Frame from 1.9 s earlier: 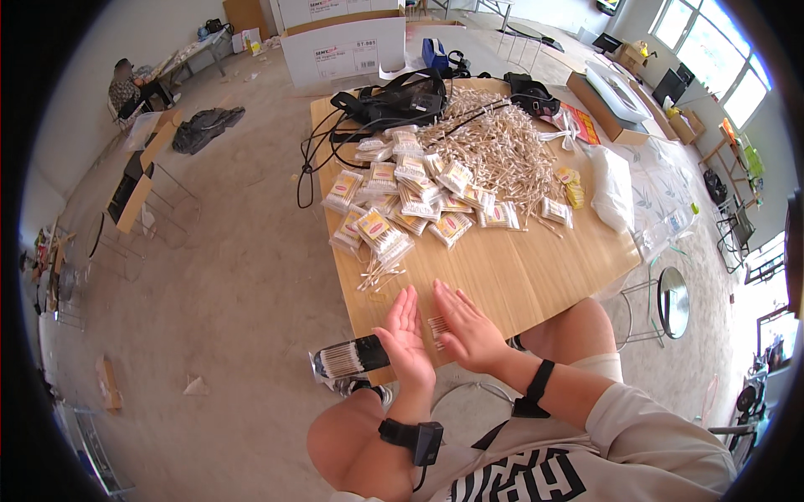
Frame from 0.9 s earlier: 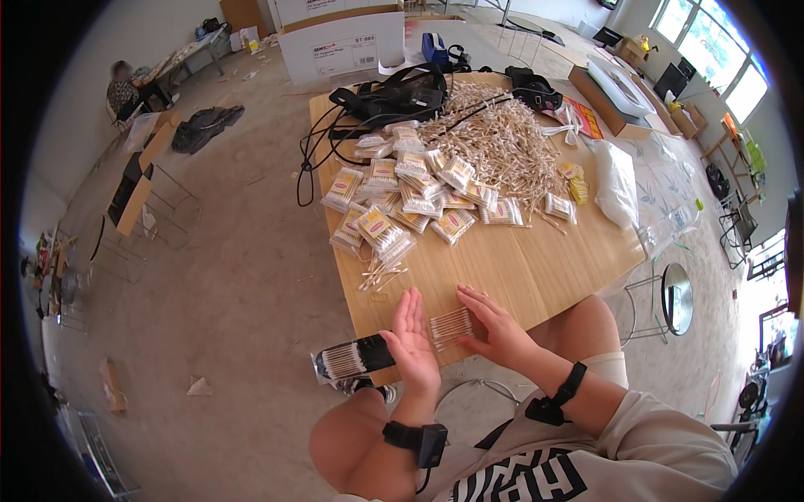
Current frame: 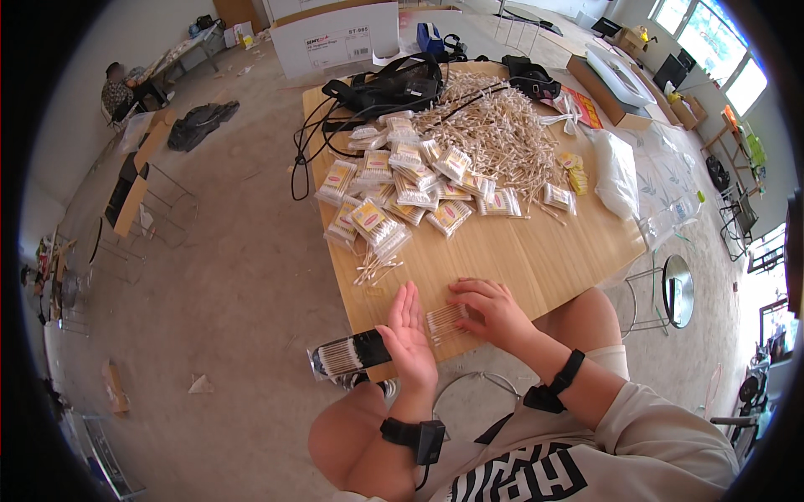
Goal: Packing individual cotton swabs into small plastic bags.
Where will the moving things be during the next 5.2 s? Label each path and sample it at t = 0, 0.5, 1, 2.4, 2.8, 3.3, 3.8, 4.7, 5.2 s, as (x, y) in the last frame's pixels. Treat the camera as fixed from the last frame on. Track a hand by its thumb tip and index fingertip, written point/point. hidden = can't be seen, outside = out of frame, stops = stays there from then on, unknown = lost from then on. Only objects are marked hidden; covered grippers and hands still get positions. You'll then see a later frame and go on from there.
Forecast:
row of cotton swabs: (445, 321) (445, 319) (446, 321) (435, 327) (406, 333) (371, 343) (352, 350) (342, 356) (333, 356)
right hand: (459, 326)/(453, 301) (458, 328)/(459, 320) (458, 329)/(456, 317) (437, 346)/(435, 296) (405, 364)/(405, 306) (370, 373)/(369, 314) (358, 377)/(358, 319) (368, 334)/(349, 306) (406, 335)/(376, 313)

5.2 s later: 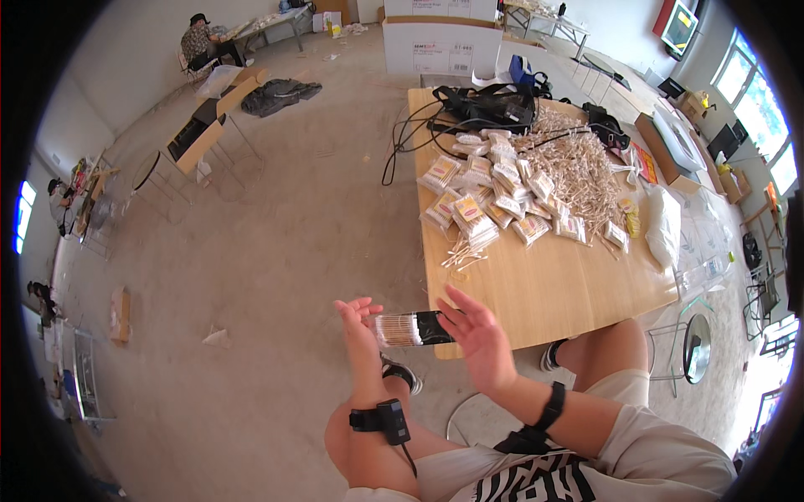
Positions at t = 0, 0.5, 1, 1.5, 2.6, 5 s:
left hand: (338, 303)/(373, 304) (412, 318)/(390, 299) (420, 343)/(412, 309) (423, 341)/(421, 309) (427, 334)/(409, 291) unknown
right hand: (486, 316)/(458, 294) (604, 331)/(590, 330) (642, 327)/(632, 329) (637, 327)/(627, 331) (644, 326)/(633, 331) unknown

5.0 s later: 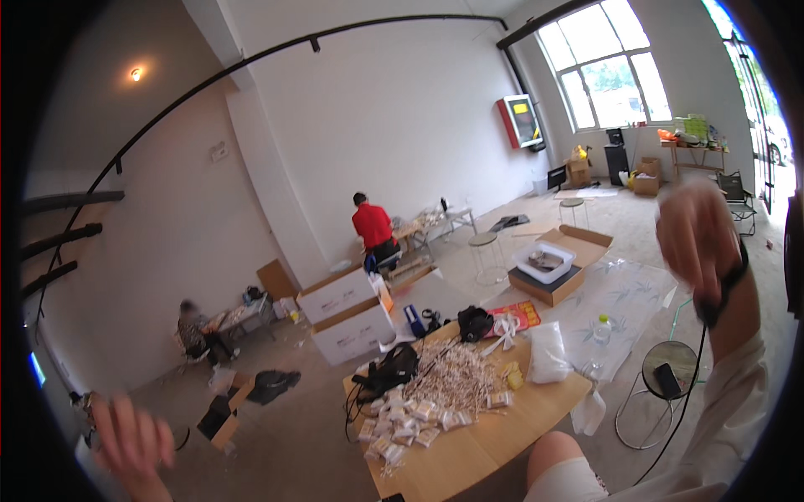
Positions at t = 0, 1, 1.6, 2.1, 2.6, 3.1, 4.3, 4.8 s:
bunch of loose cotton swabs: hidden hidden hidden (452, 382) (437, 414) (434, 474) (446, 468) (445, 469)
left hand: (106, 436)/(107, 411) (415, 420)/(412, 416) (451, 394)/(453, 388) (455, 383)/(454, 380) (440, 407)/(439, 410) (436, 478)/(432, 480) (442, 480)/(442, 473) (444, 488)/(447, 478)
right hand: (736, 262)/(686, 294) outside outside outside outside outside outside outside

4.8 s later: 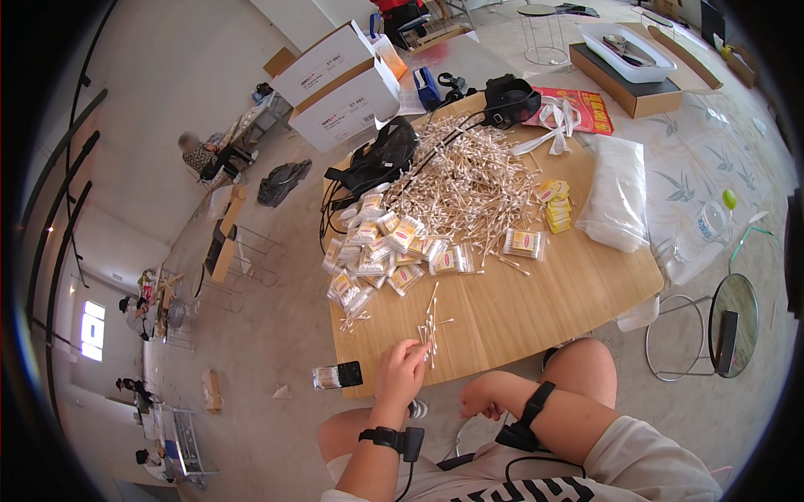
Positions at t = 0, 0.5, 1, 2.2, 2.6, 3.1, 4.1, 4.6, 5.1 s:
left hand: (421, 360)/(429, 346) (429, 356)/(432, 341) (420, 338)/(420, 330) (399, 336)/(400, 325) (406, 341)/(406, 342) (427, 351)/(422, 348) (422, 361)/(422, 343) (427, 364)/(425, 345) (436, 363)/(432, 341)

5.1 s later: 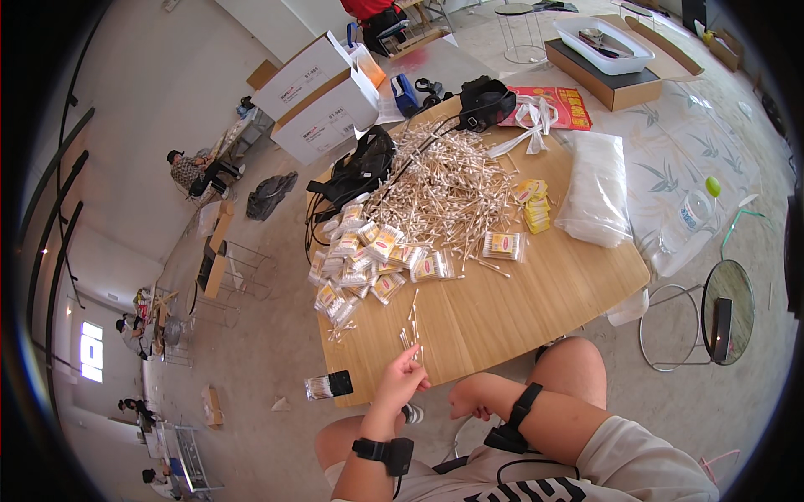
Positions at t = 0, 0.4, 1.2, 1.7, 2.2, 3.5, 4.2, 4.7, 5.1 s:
bunch of loose cotton swabs: (413, 334) (418, 327) (411, 344) (411, 344) (411, 344) (420, 335) (423, 340) (423, 338) (429, 335)
small pinch of cotton swabs: hidden hidden hidden (418, 243) (418, 274) hidden hidden hidden hidden
left hand: (423, 369)/(419, 347) (421, 331)/(414, 314) (418, 252)/(418, 242) (420, 245)/(416, 239) (420, 261)/(421, 263) (407, 351)/(403, 334) (412, 308)/(404, 302) (410, 351)/(406, 352) (434, 375)/(440, 358)
right hand: (454, 416)/(471, 415) (452, 417)/(469, 414) (455, 419)/(462, 420) (449, 421)/(461, 420) (449, 423)/(459, 422) (469, 333)/(473, 297) (442, 345)/(433, 309) (446, 335)/(436, 309) (454, 349)/(442, 330)

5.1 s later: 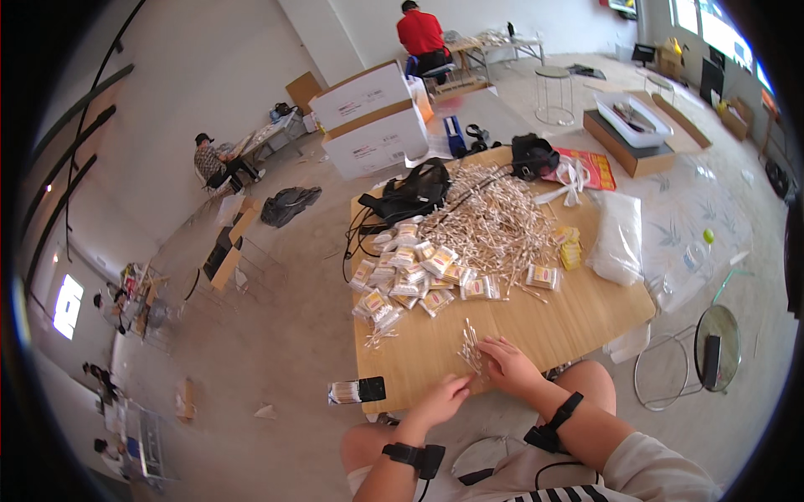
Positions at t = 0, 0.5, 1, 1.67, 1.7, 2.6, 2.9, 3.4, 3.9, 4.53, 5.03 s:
bunch of loose cotton swabs: (471, 349) (476, 342) (468, 354) (459, 351) (458, 351) (457, 350) (464, 353) (467, 352) (461, 352) (456, 361) (455, 353)
left hand: (466, 388)/(472, 373) (462, 366)/(466, 357) (428, 358)/(433, 353) (431, 348)/(438, 333) (432, 348)/(440, 333) (414, 351)/(442, 328) (411, 347)/(443, 327) (406, 347)/(439, 328) (406, 347)/(441, 329) (391, 347)/(425, 328) (386, 344)/(421, 328)
right hand: (491, 363)/(483, 345) (476, 358)/(483, 323) (493, 369)/(489, 338) (475, 362)/(465, 341) (475, 361)/(466, 340) (482, 345)/(480, 327) (477, 357)/(469, 335) (475, 362)/(474, 334) (469, 363)/(468, 333) (453, 384)/(463, 343) (454, 382)/(462, 342)

